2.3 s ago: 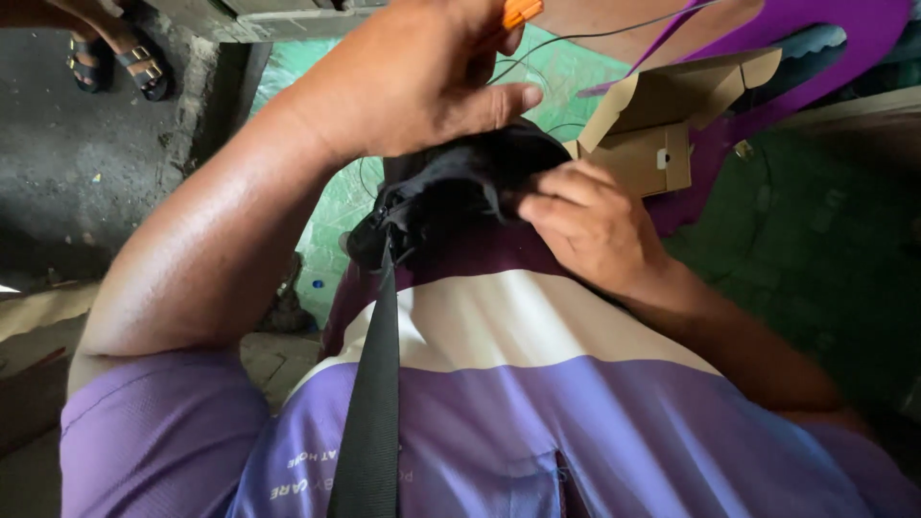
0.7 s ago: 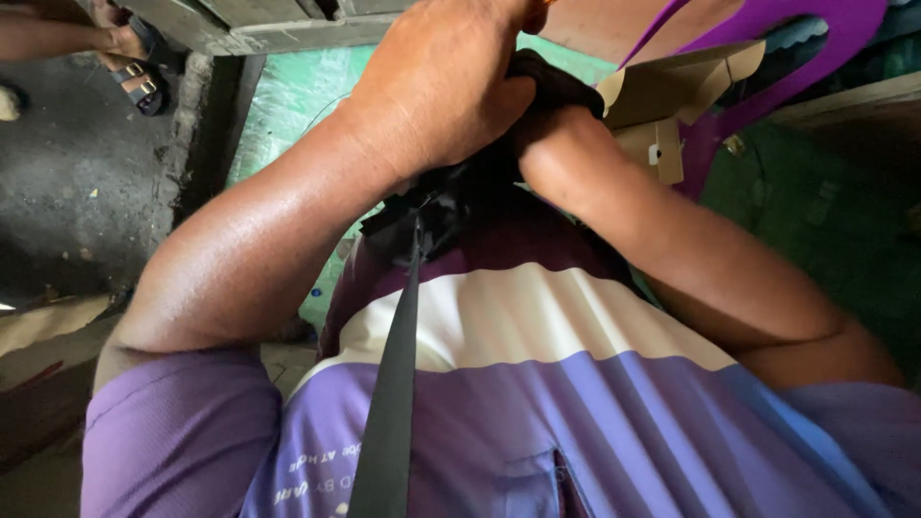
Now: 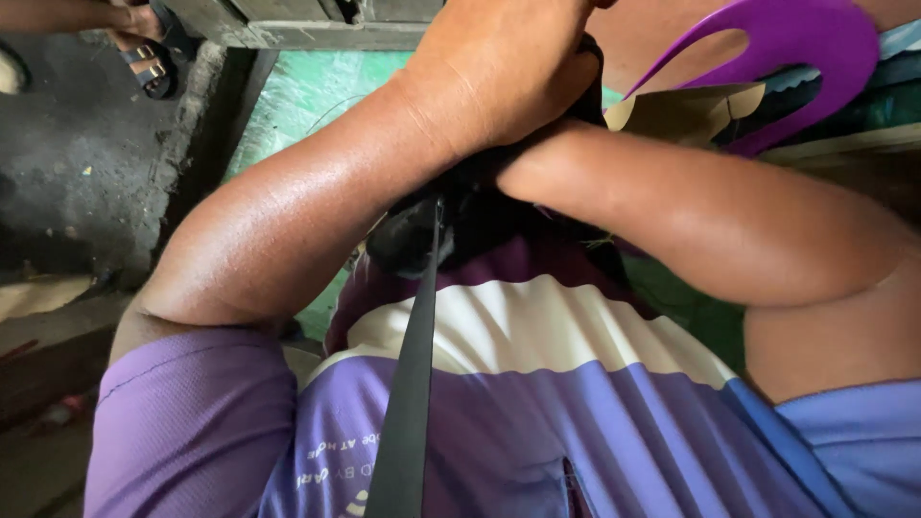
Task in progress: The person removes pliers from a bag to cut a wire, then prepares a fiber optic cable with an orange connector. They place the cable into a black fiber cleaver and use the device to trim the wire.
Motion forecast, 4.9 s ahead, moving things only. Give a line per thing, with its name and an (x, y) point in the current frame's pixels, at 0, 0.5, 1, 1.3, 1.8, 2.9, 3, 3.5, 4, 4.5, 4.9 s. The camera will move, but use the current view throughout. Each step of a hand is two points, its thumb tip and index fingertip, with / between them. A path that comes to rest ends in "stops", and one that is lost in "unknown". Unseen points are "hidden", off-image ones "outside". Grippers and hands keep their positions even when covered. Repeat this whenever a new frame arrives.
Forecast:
orange connector holder with fiber optic cable: outside outside outside outside outside outside outside outside (473, 27) (454, 47) (461, 46)
black fiber cleaver: hidden hidden hidden hidden hidden (520, 201) (541, 180) (675, 80) (589, 72) (576, 66) (572, 63)
right hand: (473, 160)/(453, 131) (485, 169)/(467, 146) (551, 191)/(534, 175) (551, 210)/(536, 195) (523, 180)/(508, 165) (527, 222)/(527, 159) (529, 222)/(551, 134) (784, 79)/(668, 14) (675, 114)/outside (566, 113)/outside (688, 24)/(580, 22)

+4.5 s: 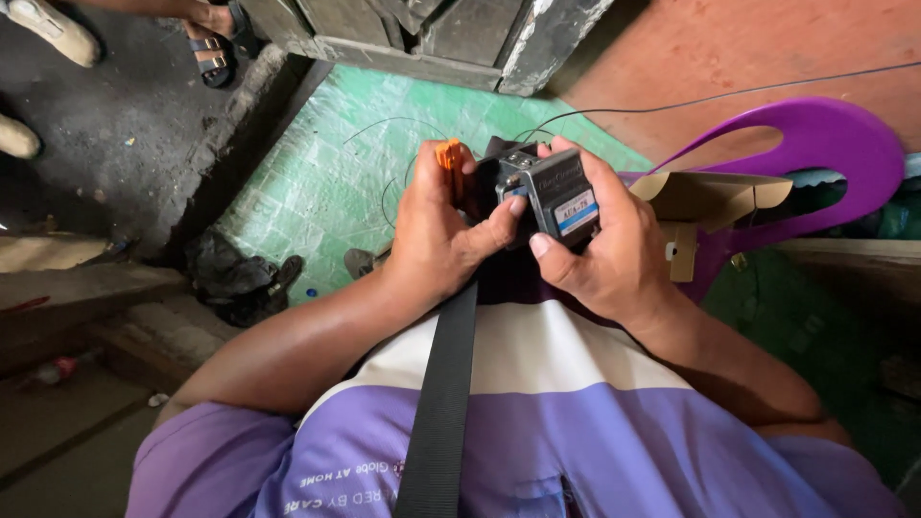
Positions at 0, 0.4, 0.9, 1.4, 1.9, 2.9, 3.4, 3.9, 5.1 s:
orange connector holder with fiber optic cable: (449, 158) (456, 158) (453, 93) (338, 17) (464, 105) (421, 97) (414, 155) (419, 211) (430, 213)
black fiber cleaver: (551, 196) (547, 196) (563, 143) (583, 157) (508, 27) (397, 80) (384, 103) (381, 130) (378, 129)
left hand: (518, 204)/(461, 167) (522, 210)/(468, 172) (529, 151)/(478, 112) (339, 39)/(381, 41) (457, 121)/(462, 127) (421, 107)/(428, 91) (409, 109)/(420, 120) (423, 135)/(425, 164) (438, 139)/(440, 153)
right hand: (535, 239)/(565, 140) (630, 214)/(561, 157) (572, 205)/(566, 121) (629, 194)/(573, 149) (545, 61)/outside (443, 82)/(417, 32) (448, 116)/(429, 50) (460, 114)/(449, 103) (485, 122)/(448, 126)

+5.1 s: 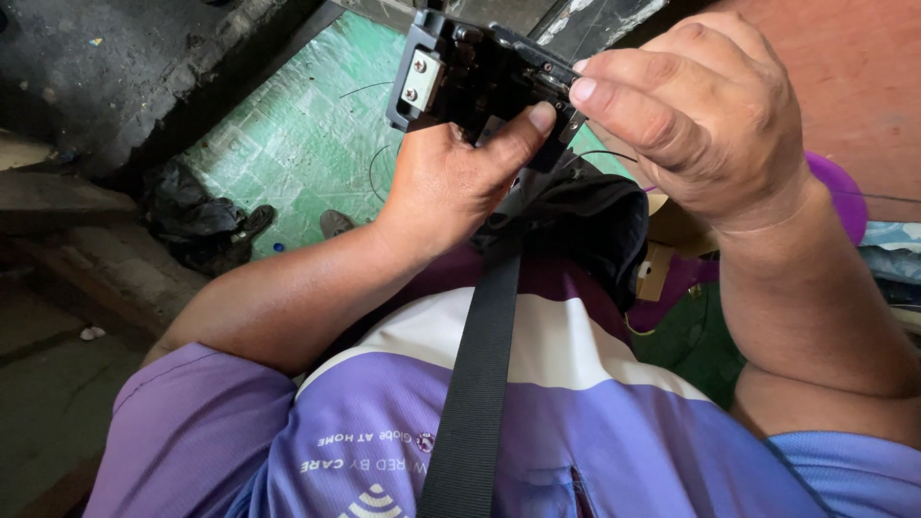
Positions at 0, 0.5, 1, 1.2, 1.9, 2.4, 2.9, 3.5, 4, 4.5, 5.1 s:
orange connector holder with fiber optic cable: (512, 187) (508, 194) (516, 190) (515, 193) (518, 200) (520, 200) (523, 203) (529, 205) hidden hidden hidden
black fiber cleaver: (492, 86) (500, 82) (504, 85) (509, 86) (509, 90) (508, 93) (517, 99) (522, 108) (534, 121) (544, 129) (550, 126)
left hand: (547, 112)/(539, 128) (552, 121)/(539, 137) (552, 121)/(550, 113) (553, 124)/(551, 119) (562, 130)/(560, 132) (558, 133)/(563, 116) (565, 138)/(568, 127) (566, 146)/(569, 152) (583, 167)/(597, 153) (589, 179)/(586, 156) (591, 172)/(584, 133)
right hand: (608, 106)/(597, 99) (596, 97)/(580, 95) (610, 106)/(592, 100) (600, 113)/(626, 112) (619, 114)/(596, 103) (637, 126)/(612, 113) (633, 119)/(618, 120) (652, 136)/(642, 129) (657, 159)/(650, 153) (662, 155)/(651, 151) (639, 159)/(615, 146)

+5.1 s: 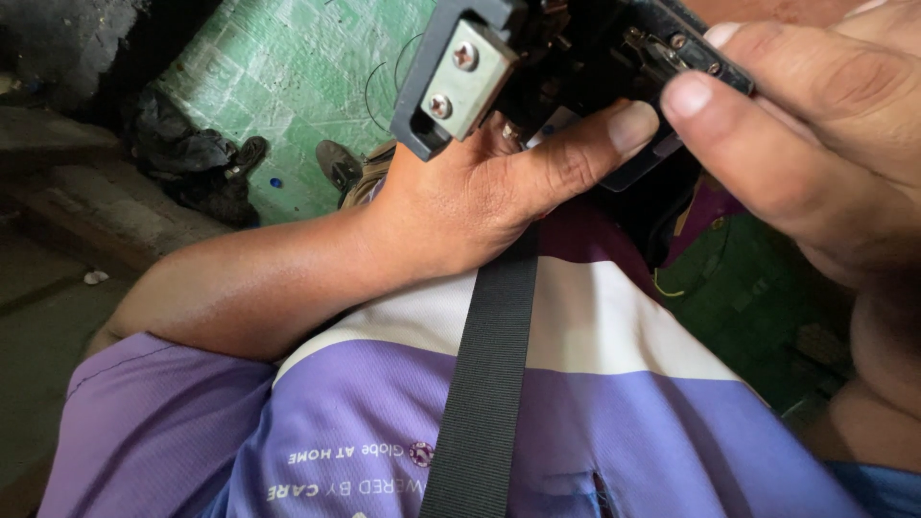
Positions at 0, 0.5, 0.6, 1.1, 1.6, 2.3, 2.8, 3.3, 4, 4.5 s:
black fiber cleaver: (578, 69) (569, 71) (569, 70) (566, 68) (567, 75) (578, 77) (577, 78) (571, 79) (564, 82) (571, 78)
left hand: (634, 139)/(628, 78) (628, 129)/(624, 79) (625, 130)/(620, 80) (626, 127)/(629, 102) (628, 126)/(634, 117) (620, 140)/(616, 81) (633, 134)/(616, 77) (635, 133)/(620, 86) (609, 144)/(628, 110) (620, 112)/(592, 181)
right hand: (703, 116)/(673, 102) (706, 123)/(701, 117) (712, 123)/(706, 116) (727, 118)/(718, 122) (736, 115)/(720, 130) (742, 110)/(717, 117) (733, 122)/(723, 118) (722, 124)/(699, 122) (724, 117)/(721, 100) (629, 169)/outside

